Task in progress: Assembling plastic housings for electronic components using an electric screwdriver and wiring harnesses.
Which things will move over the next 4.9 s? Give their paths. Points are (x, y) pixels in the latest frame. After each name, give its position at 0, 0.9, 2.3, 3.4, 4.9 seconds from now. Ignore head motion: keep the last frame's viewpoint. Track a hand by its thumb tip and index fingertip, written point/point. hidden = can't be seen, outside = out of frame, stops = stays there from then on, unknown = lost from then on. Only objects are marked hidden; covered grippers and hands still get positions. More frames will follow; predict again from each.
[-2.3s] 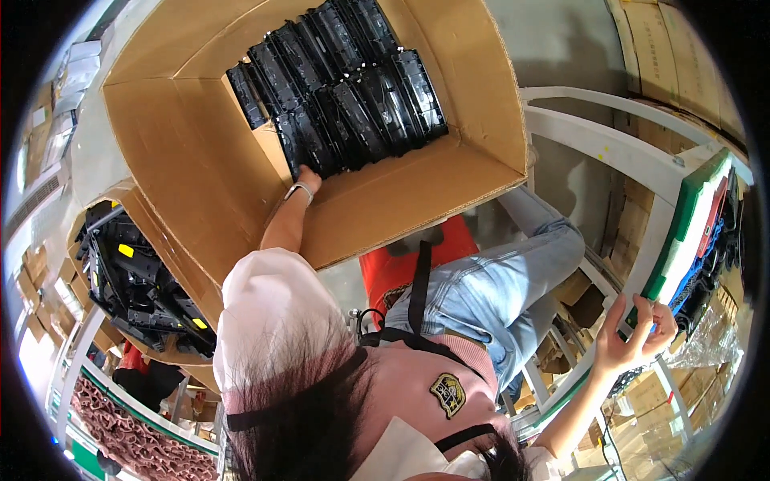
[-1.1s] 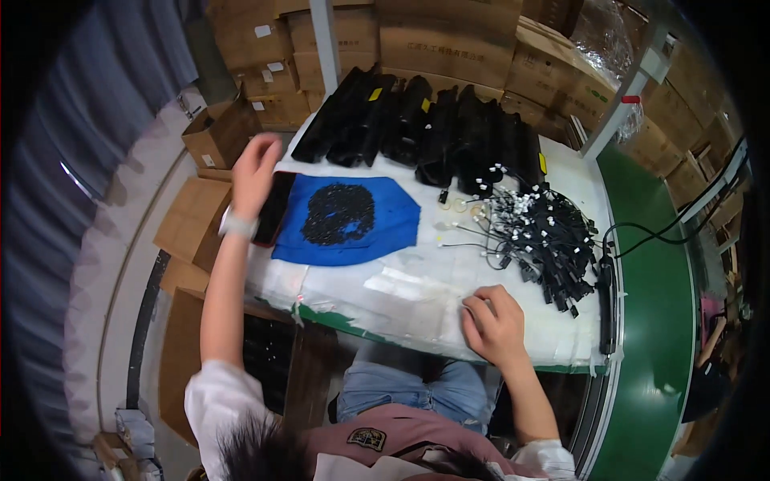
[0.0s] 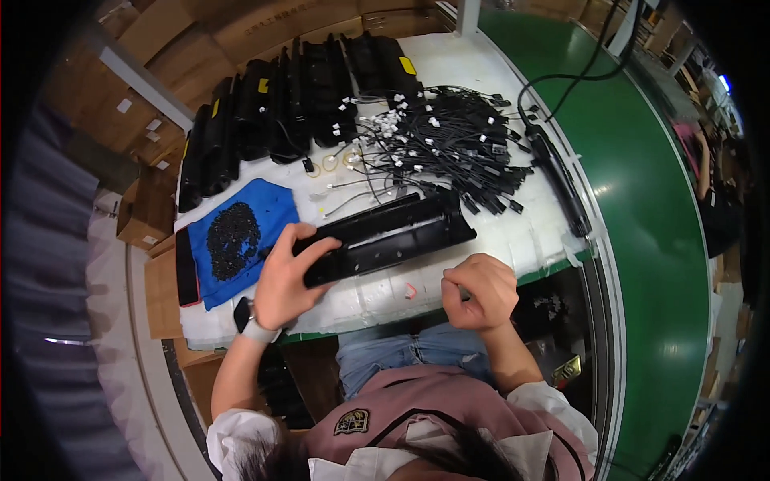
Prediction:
black electric screwdriver: (559, 183) (559, 183) (514, 289) (502, 277) (333, 250)
black plastic housing shell: (379, 225) (330, 236) stops
black plastic housing shell: (391, 244) (375, 288) stops
black wire harness with white plug: (285, 132) (285, 132) (285, 132) (282, 130) (353, 242)
left hand: (327, 280)/(330, 239) (275, 264)/(258, 245) (394, 321)/(403, 310) (301, 165)/(314, 152) (354, 252)/(347, 250)
right hand: (451, 274)/(450, 274) (568, 190)/(580, 170) (622, 342)/(617, 266) (588, 272)/(550, 231) (370, 319)/(348, 243)

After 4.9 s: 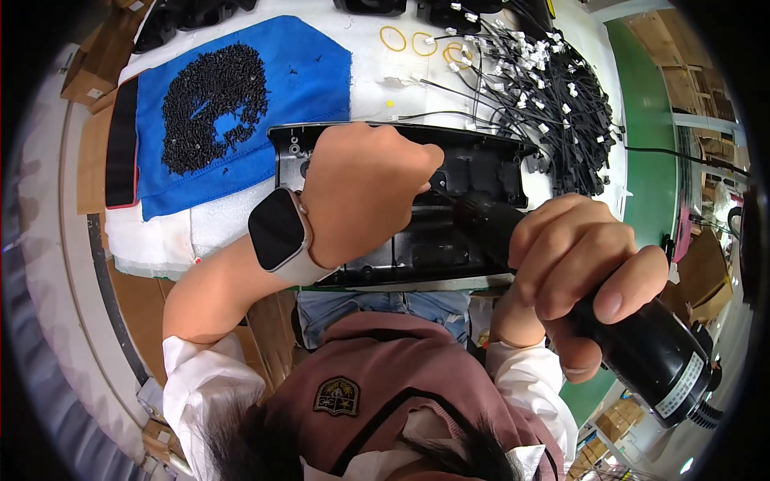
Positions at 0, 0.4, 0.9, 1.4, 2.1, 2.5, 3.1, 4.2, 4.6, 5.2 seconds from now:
black electric screwdriver: (577, 301) (565, 299) (577, 316) (627, 341) (634, 327) (644, 312) (635, 325) (593, 339) (588, 327) (620, 321)
black plastic housing shell: (463, 162) (463, 162) (463, 162) (463, 162) (463, 162) (463, 162) (463, 162) (412, 162) (411, 158) (408, 146)
black wire harness with white plug: (436, 180) hidden hidden hidden (334, 196) hidden hidden (403, 179) (398, 179) (343, 184)
left hand: (409, 182)/(406, 180) (422, 185)/(408, 176) (419, 182)/(409, 175) (344, 115)/(331, 107) (226, 87)/(224, 80) (378, 184)/(389, 172) (413, 229)/(427, 210) (381, 172)/(391, 160) (380, 171)/(391, 163) (433, 280)/(458, 264)
right hand: (564, 395)/(611, 308) (559, 399)/(604, 302) (493, 357)/(555, 292) (587, 395)/(643, 302) (613, 375)/(661, 285) (693, 404)/(725, 330) (677, 403)/(708, 336) (472, 336)/(522, 286) (471, 313)/(532, 267) (667, 371)/(684, 326)

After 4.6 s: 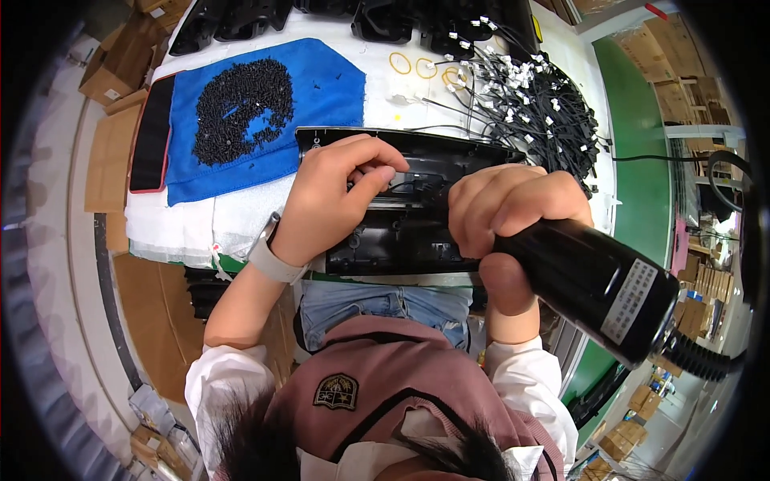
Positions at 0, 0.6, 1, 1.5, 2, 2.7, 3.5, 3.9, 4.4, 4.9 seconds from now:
black electric screwdriver: (565, 271) (601, 288) (608, 329) (607, 352) (607, 346) (596, 345) (549, 345) (536, 344) (531, 364) (573, 378)
black wire harness with white plug: (403, 184) (354, 186) stops
black wire harness with white plug: hidden hidden hidden hidden (538, 48) (443, 149) (334, 243) (333, 245) (352, 252) (373, 260)
left hand: (389, 172)/(399, 165) (433, 263)/(454, 248) (515, 235)/(522, 208) (593, 55)/(579, 53) (561, 11)/(549, 14) (448, 178)/(463, 158) (434, 255)/(437, 250) (420, 260)/(434, 254) (446, 262)/(445, 258) (240, 106)/(227, 109)
right hand: (465, 268)/(509, 218) (660, 339)/(668, 290) (652, 370)/(661, 339) (627, 389)/(638, 363) (625, 378)/(635, 351) (620, 395)/(637, 358) (546, 416)/(569, 375) (516, 413)/(539, 372) (490, 412)/(524, 360) (543, 419)/(575, 368)

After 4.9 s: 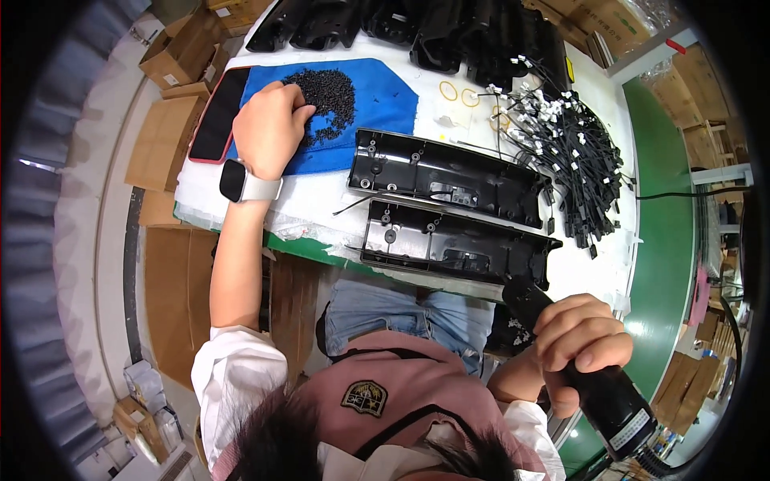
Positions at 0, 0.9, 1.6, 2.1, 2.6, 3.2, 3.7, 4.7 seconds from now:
black electric screwdriver: (584, 367) (586, 363) (593, 344) (578, 350) (547, 357) (548, 357) (544, 364) (548, 347)
black wire harness with white plug: (403, 256) (403, 256) (403, 256) (403, 256) (451, 265) (453, 263) stops
left hand: (307, 108)/(295, 108) (298, 78)/(286, 81) (430, 261)/(436, 254) (438, 313)/(449, 305) (439, 282)/(448, 260) (437, 282)/(449, 265) (435, 281)/(440, 271) (438, 280)/(440, 270)
right hand: (553, 411)/(586, 357) (539, 389)/(576, 348) (638, 403)/(653, 351) (625, 404)/(637, 354) (532, 416)/(560, 364) (522, 416)/(553, 361) (508, 417)/(541, 361) (506, 389)/(537, 334)

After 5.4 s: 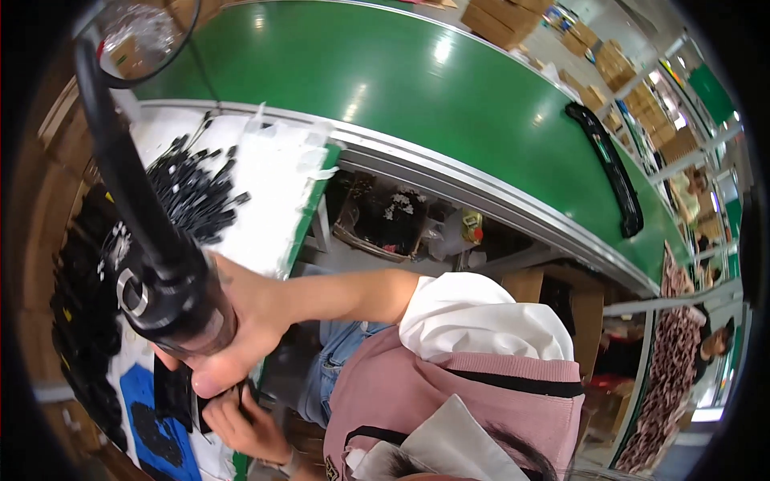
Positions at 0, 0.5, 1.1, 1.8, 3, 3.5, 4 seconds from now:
black electric screwdriver: (178, 301) (208, 206) (231, 157) stops
black plastic housing shell: (190, 348) (190, 348) (167, 340) (202, 340) (388, 442) (388, 428) hidden
black plastic housing shell: (205, 406) (176, 348) (181, 344) (208, 345) (385, 440) (377, 426) hidden
left hand: (239, 390)/(234, 396) (164, 394)/(163, 403) (185, 395)/(178, 402) (191, 389)/(167, 381) (390, 443)/(399, 439) (378, 400)/(375, 401) (344, 468)/(340, 467)
right hand: (205, 396)/(168, 349) (214, 180)/(212, 138) (199, 243)/(193, 231) (196, 228)/(195, 219) (235, 467)/outside (235, 466)/(230, 473) outside

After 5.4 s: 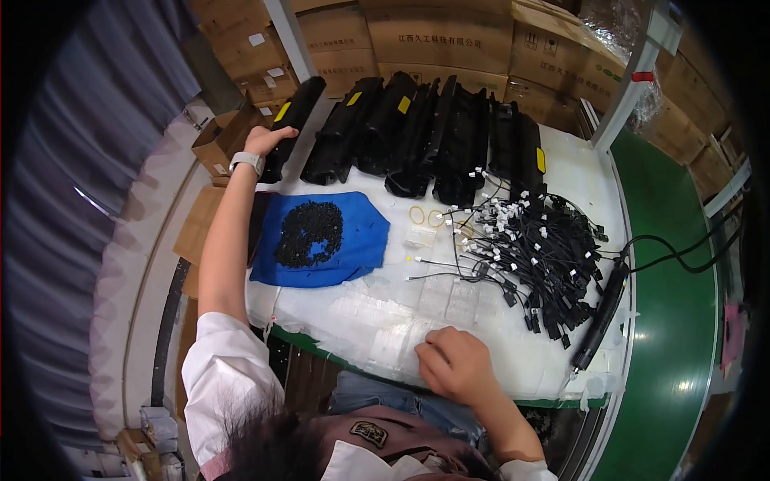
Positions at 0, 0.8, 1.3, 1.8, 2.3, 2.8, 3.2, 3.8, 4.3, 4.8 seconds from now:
black electric screwdriver: (602, 315) (602, 315) (602, 315) (607, 310) (646, 339) (584, 405) (580, 399) (595, 404) (595, 390) (586, 384)
black plastic housing shell: (291, 120) (449, 301) (444, 281) stops
black plastic housing shell: (289, 130) (445, 341) (436, 338) stops
black wire harness with white plug: hidden hidden hidden (495, 190) (495, 190) (495, 190) (495, 190) (496, 168) (464, 113) (413, 135)
left hand: (296, 133)/(284, 144) (399, 359)/(412, 334) (384, 359)/(386, 314) (309, 227)/(301, 226) (362, 259)/(363, 263) (449, 370)/(454, 365) (454, 371)/(456, 365) (492, 171)/(498, 160) (472, 165)/(483, 155) (455, 178)/(463, 169)
right hand: (429, 361)/(425, 349) (461, 373)/(471, 352) (432, 377)/(441, 359) (597, 305)/(620, 306) (645, 349)/(658, 289) (632, 454)/(643, 389) (632, 440)/(632, 379) (633, 427)/(627, 388) (628, 405)/(621, 369) (621, 403)/(612, 358)

